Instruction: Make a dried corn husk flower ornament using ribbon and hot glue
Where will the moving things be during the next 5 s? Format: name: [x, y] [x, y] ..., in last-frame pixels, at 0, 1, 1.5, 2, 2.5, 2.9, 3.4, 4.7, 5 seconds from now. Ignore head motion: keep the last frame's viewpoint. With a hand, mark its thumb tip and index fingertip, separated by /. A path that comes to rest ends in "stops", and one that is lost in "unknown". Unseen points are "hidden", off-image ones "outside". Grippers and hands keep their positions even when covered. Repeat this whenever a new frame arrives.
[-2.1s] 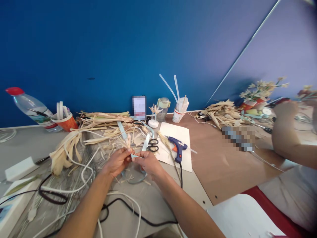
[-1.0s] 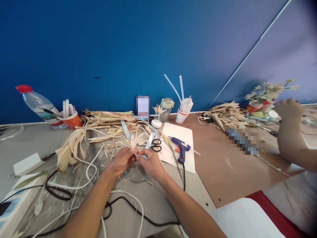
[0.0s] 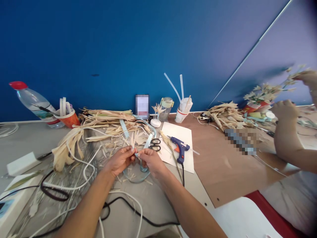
small corn husk flower: [133, 143] [134, 144] [137, 142] [135, 142] [134, 142] [129, 141] [123, 136] [126, 138] [125, 138]
long light blue ribbon: [143, 166] [143, 167] [144, 166] [144, 167] [144, 163] [143, 159] [141, 155] [143, 158] [143, 158]
black-handled scissors: [154, 144] [154, 144] [154, 144] [154, 144] [154, 144] [154, 144] [151, 146] [152, 163] [151, 166]
left hand: [136, 149]/[136, 151] [138, 152]/[136, 155] [135, 148]/[138, 149] [138, 151]/[138, 152] [136, 150]/[136, 152] [133, 149]/[133, 150] [128, 145]/[127, 144] [131, 146]/[130, 146] [130, 146]/[130, 145]
right hand: [137, 154]/[140, 156] [135, 157]/[138, 159] [138, 157]/[139, 158] [137, 157]/[139, 158] [141, 153]/[144, 155] [142, 151]/[142, 154] [158, 144]/[155, 140] [156, 166]/[158, 164] [159, 161]/[161, 161]

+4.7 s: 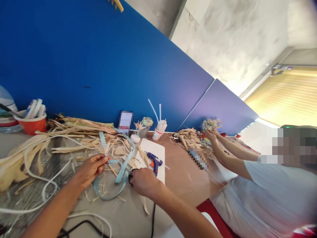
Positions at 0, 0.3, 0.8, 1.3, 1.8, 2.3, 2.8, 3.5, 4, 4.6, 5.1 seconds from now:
blue hot glue gun: [155, 162] [155, 162] [155, 163] [163, 160] [145, 150] [130, 161] [130, 162] [128, 164] stops
right hand: [132, 181]/[134, 180] [137, 176]/[138, 176] [154, 165]/[159, 168] [161, 163]/[161, 165] [148, 155]/[143, 153] [129, 169]/[126, 168] [126, 169]/[124, 174] [124, 170]/[124, 175] unknown

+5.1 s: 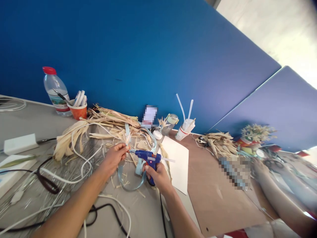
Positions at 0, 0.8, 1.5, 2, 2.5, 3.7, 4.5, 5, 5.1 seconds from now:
small corn husk flower: [128, 141] [126, 141] [128, 141] [129, 142] [135, 147] [135, 152] stops
long light blue ribbon: [139, 168] [138, 167] [140, 165] [140, 166] [140, 174] [140, 175] [140, 173] [141, 176] [141, 177]
blue hot glue gun: [150, 160] [151, 160] [179, 163] [176, 164] stops
left hand: [131, 146]/[129, 149] [131, 145]/[128, 149] [133, 147]/[130, 151] [133, 148]/[131, 152] [139, 156]/[135, 159] unknown
right hand: [145, 165]/[144, 169] [147, 164]/[145, 169] [182, 160]/[178, 164] [181, 170]/[180, 171] [140, 155]/[137, 165] [138, 164]/[136, 168] [136, 165]/[135, 167] [137, 167]/[137, 166] [137, 167]/[138, 166]

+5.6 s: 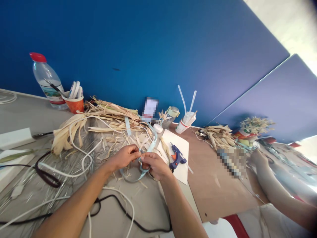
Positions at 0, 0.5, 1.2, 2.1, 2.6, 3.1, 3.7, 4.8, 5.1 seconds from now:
small corn husk flower: [139, 145] [137, 143] [133, 137] [123, 133] [125, 136] [127, 138] [126, 137] [129, 140] [133, 140]
long light blue ribbon: [144, 169] [144, 168] [147, 161] [150, 159] [152, 155] [153, 155] [151, 152] [154, 153] [154, 153]
black-handled scissors: [153, 168] [153, 168] [153, 168] [177, 171] [191, 177] [166, 181] [151, 170] [143, 167] [143, 165]
left hand: [142, 154]/[137, 156] [142, 152]/[137, 156] [138, 145]/[133, 148] [132, 139]/[129, 142] [132, 140]/[133, 141] [133, 142]/[134, 143] [131, 140]/[132, 141] [135, 142]/[133, 144] [138, 144]/[137, 147]
right hand: [141, 158]/[142, 160] [141, 160]/[143, 159] [166, 152]/[162, 151] [179, 177]/[171, 167] [191, 181]/[186, 176] [168, 189]/[159, 179] [150, 176]/[146, 171] [141, 175]/[140, 168] [141, 173]/[139, 167]

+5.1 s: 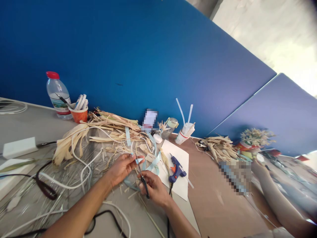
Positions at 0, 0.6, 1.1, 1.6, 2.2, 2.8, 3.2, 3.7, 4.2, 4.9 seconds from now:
small corn husk flower: [132, 151] [132, 150] [132, 151] [134, 152] [134, 151] [125, 143] [125, 141] [128, 143] [129, 144] [129, 147]
black-handled scissors: [142, 178] [141, 179] [140, 179] [141, 180] [146, 174] [146, 173] [139, 180] [145, 180] stops
left hand: [137, 155]/[136, 158] [138, 155]/[136, 158] [138, 155]/[135, 158] [140, 158]/[137, 162] [139, 157]/[137, 159] [130, 149]/[129, 150] [132, 150]/[128, 152] [135, 152]/[129, 153] [135, 152]/[132, 154] [138, 153]/[136, 156]
right hand: [139, 186]/[137, 180] [135, 184]/[135, 180] [135, 186]/[136, 183] [136, 184]/[137, 180] [143, 177]/[141, 175] [147, 176]/[148, 168] [147, 174]/[146, 178] [129, 161]/[129, 162] [134, 162]/[131, 165] [135, 158]/[136, 162]

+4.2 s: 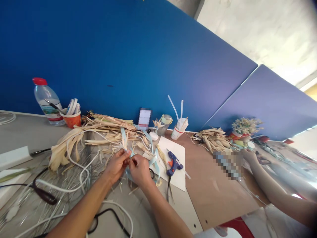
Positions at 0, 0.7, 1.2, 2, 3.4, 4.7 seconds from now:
small corn husk flower: [125, 144] [125, 147] [125, 148] [131, 149] [124, 146] [122, 146]
blue hot glue gun: [175, 163] [175, 163] [175, 163] [175, 163] [168, 146] [147, 166]
left hand: [131, 151]/[129, 153] [134, 152]/[132, 155] [131, 149]/[132, 153] [134, 155]/[135, 156] [130, 153]/[132, 154] [129, 150]/[129, 151]
right hand: [131, 161]/[129, 164] [132, 156]/[133, 160] [132, 160]/[131, 160] [181, 166]/[181, 174] [163, 157]/[163, 154] [144, 172]/[145, 171]

